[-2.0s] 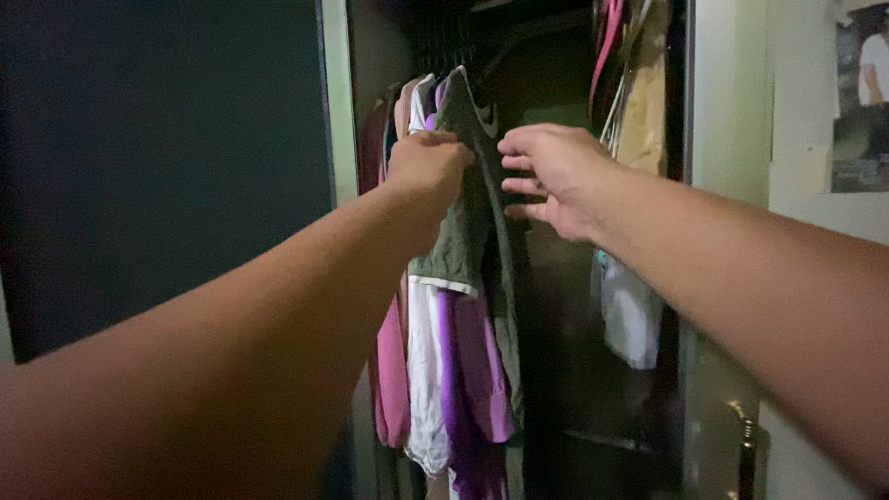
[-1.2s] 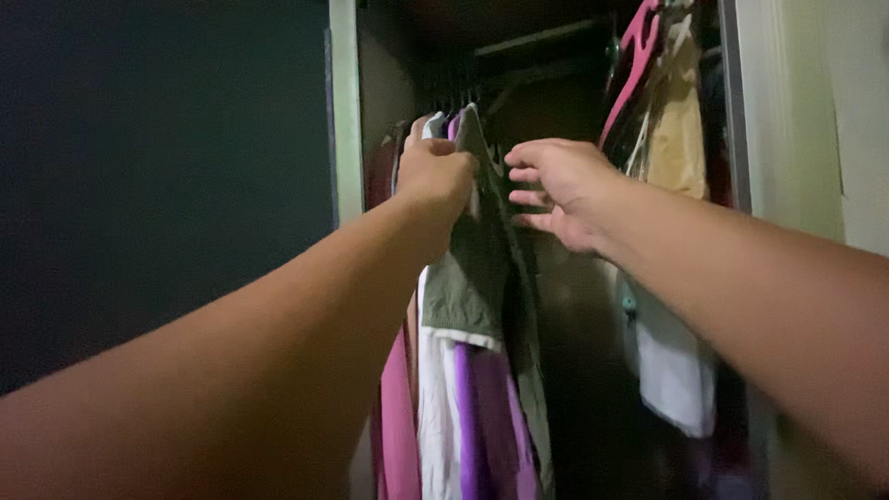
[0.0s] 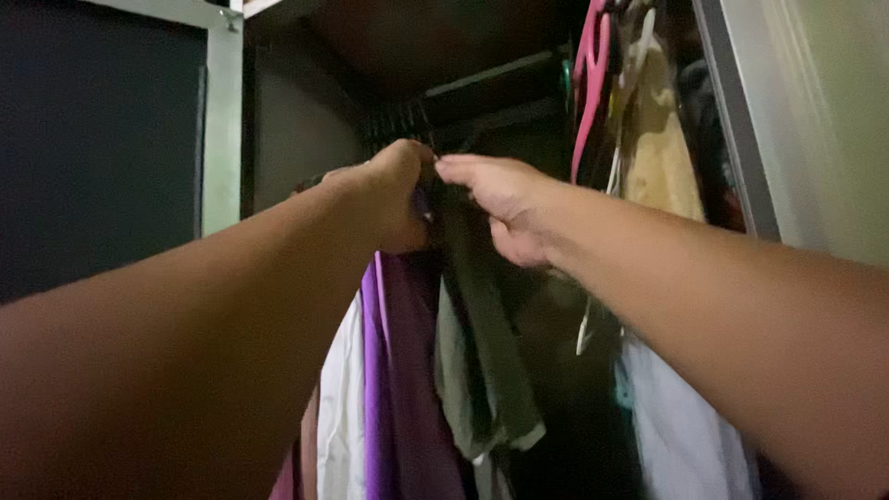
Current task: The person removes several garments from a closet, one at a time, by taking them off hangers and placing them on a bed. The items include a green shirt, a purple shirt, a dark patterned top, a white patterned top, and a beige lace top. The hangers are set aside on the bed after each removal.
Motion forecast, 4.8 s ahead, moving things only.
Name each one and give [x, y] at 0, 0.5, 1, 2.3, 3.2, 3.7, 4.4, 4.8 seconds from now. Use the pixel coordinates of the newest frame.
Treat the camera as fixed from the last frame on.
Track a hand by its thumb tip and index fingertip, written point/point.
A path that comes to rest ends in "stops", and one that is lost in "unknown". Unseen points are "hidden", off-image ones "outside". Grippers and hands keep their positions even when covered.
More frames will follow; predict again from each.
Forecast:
green T-shirt with white trim: [479, 340] [491, 347] [517, 416] outside outside outside outside outside
gray plastic hanger: hidden [439, 161] [484, 190] [516, 358] [442, 444] outside outside outside
left hand: [427, 145]/[455, 163] [431, 154]/[469, 166] [438, 207]/[489, 221] [421, 376]/[414, 393] [254, 473]/outside outside outside outside
right hand: [445, 168]/[439, 164] [451, 171]/[436, 160] [479, 214]/[474, 202] [484, 395]/[487, 384] [460, 418]/[470, 427] [344, 498]/[356, 499] outside outside

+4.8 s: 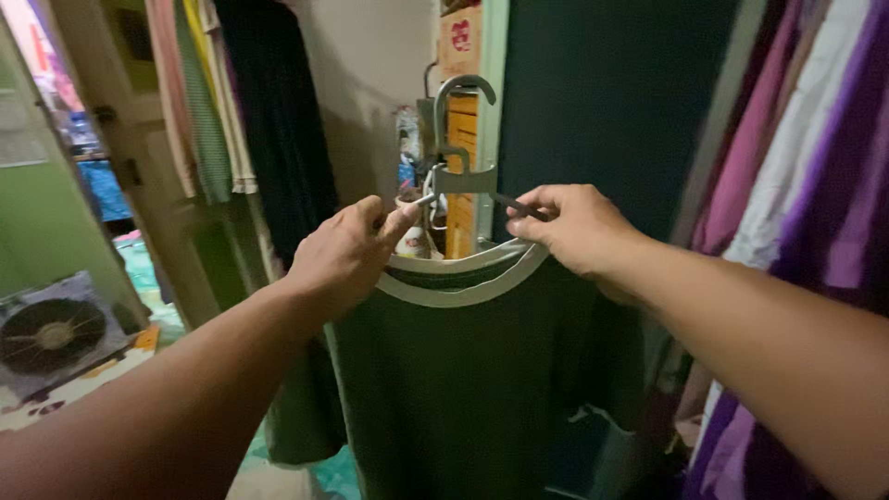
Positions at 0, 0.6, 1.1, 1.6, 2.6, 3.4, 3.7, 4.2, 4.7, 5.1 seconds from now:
green T-shirt with white trim: [456, 389] [368, 382] [296, 386] [237, 416] outside outside outside outside outside outside
gray plastic hanger: [463, 215] [352, 212] [254, 216] [154, 271] outside outside hidden hidden hidden hidden
left hand: [411, 206]/[387, 243] [285, 208]/[257, 250] [179, 216]/[154, 253] [112, 253]/[99, 276] outside unknown
right hand: [511, 227]/[508, 223] [434, 219]/[432, 223] [342, 209]/[335, 215] [255, 234]/[251, 240] [90, 299]/[77, 311] outside outside outside outside outside

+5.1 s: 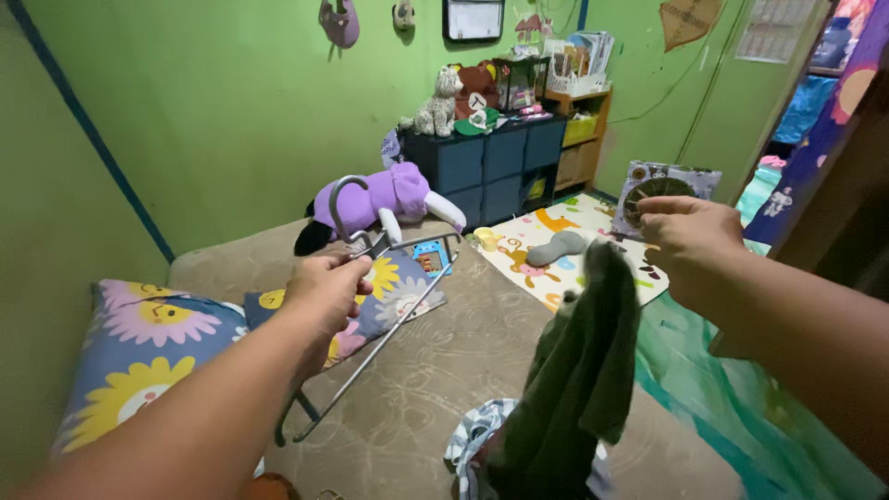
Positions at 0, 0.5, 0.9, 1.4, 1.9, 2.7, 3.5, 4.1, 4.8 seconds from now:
green T-shirt with white trim: [569, 396] [578, 480] stops
gray plastic hanger: [372, 285] [365, 336] [336, 416] [345, 403] [333, 398] outside outside outside hidden
left hand: [368, 264]/[370, 275] [344, 308]/[338, 303] [305, 375]/[309, 374] [306, 357]/[309, 346] [250, 404]/[185, 418] [257, 406]/[203, 399] [302, 363]/[286, 350] [416, 323]/[399, 322] [607, 284]/[567, 301]
right hand: [642, 215]/[636, 205] [516, 293]/[512, 307] [420, 357]/[418, 318] [364, 388]/[359, 374] [366, 378]/[370, 386] [400, 406]/[419, 396] [415, 391]/[426, 380] [516, 328]/[537, 329] [783, 315]/[769, 338]

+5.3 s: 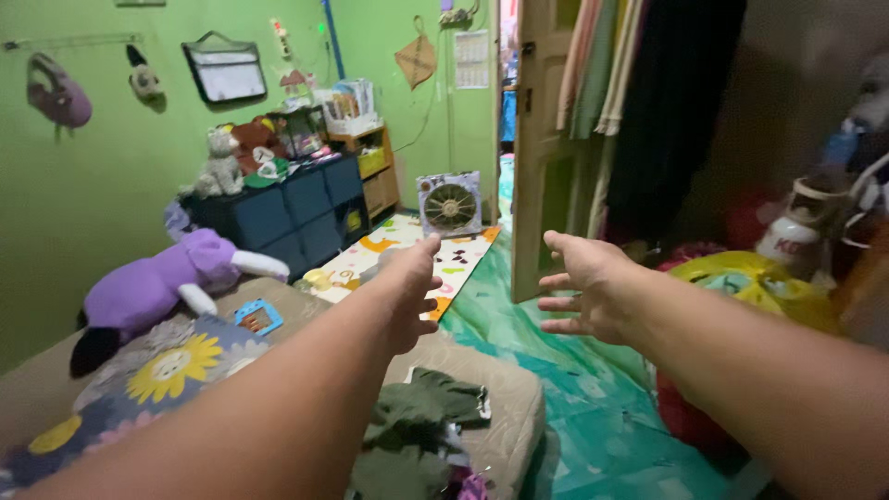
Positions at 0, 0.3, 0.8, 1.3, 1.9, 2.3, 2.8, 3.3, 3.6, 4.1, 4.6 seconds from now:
left hand: [439, 239]/[428, 259] [491, 215]/[477, 243] [608, 185]/[590, 225] [689, 165]/[697, 201] [885, 183]/outside outside outside outside unknown
right hand: [549, 237]/[556, 255] [607, 219]/[610, 242] [746, 201]/[743, 227] outside/[877, 244] outside outside unknown

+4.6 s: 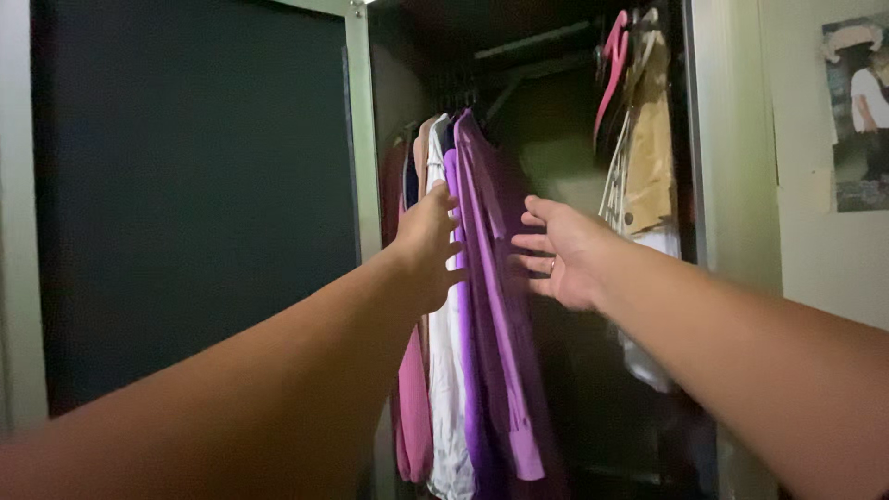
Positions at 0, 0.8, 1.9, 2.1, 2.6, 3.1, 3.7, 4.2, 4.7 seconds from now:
purple long-sleeved top: [503, 306] [468, 253] [473, 235] [473, 239] [465, 265] [485, 290] [504, 354] [456, 417] [430, 444]
gray plastic hanger: hidden hidden [445, 99] [445, 103] [436, 117] [466, 134] [467, 183] [449, 240] [416, 288]
left hand: [436, 189]/[452, 201] [417, 134]/[431, 144] [437, 103]/[454, 118] [438, 111]/[454, 119] [441, 126]/[454, 117] [478, 163]/[499, 168] [486, 210]/[475, 198] [419, 233]/[417, 245] [319, 297]/[333, 301]
right hand: [530, 200]/[522, 220] [478, 126]/[472, 146] [437, 90]/[441, 105] [440, 104]/[444, 114] [432, 118]/[437, 126] [462, 154]/[472, 166] [467, 199]/[452, 205] [444, 239]/[434, 255] [442, 287]/[446, 283]

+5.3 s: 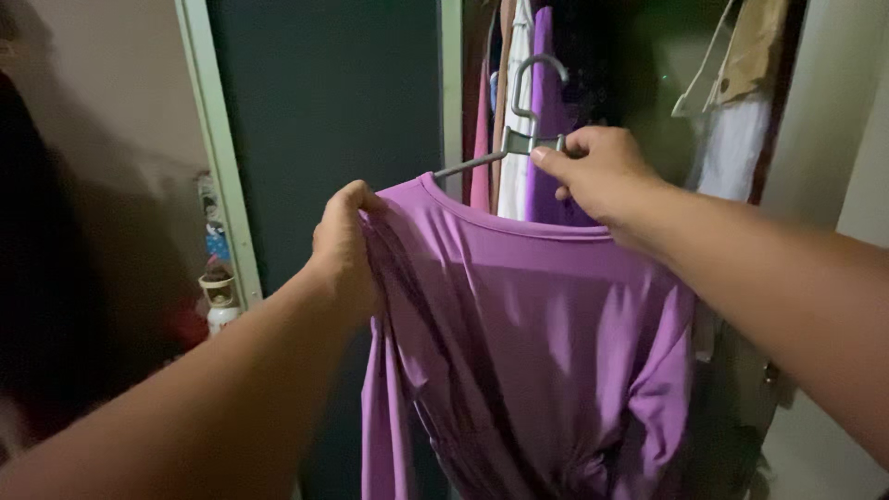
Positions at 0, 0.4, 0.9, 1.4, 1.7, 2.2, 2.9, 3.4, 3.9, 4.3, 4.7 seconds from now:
purple long-sleeved top: [528, 361] [485, 383] [426, 392] [340, 443] [286, 473] outside outside outside outside outside outside
gray plastic hanger: [529, 178] [477, 206] [396, 211] [317, 241] [263, 268] [139, 299] [6, 379] outside outside outside hidden
left hand: [379, 202]/[395, 216] [352, 228]/[339, 229] [302, 236]/[240, 242] [210, 264]/[141, 278] [117, 290]/[75, 302] outside outside outside outside unknown
right hand: [533, 153]/[547, 171] [482, 180]/[490, 194] [402, 187]/[415, 199] [318, 214]/[336, 223] [264, 239]/[283, 250] [133, 260]/[154, 269] [26, 327]/[50, 334] outside [13, 450]/[8, 429] outside outside

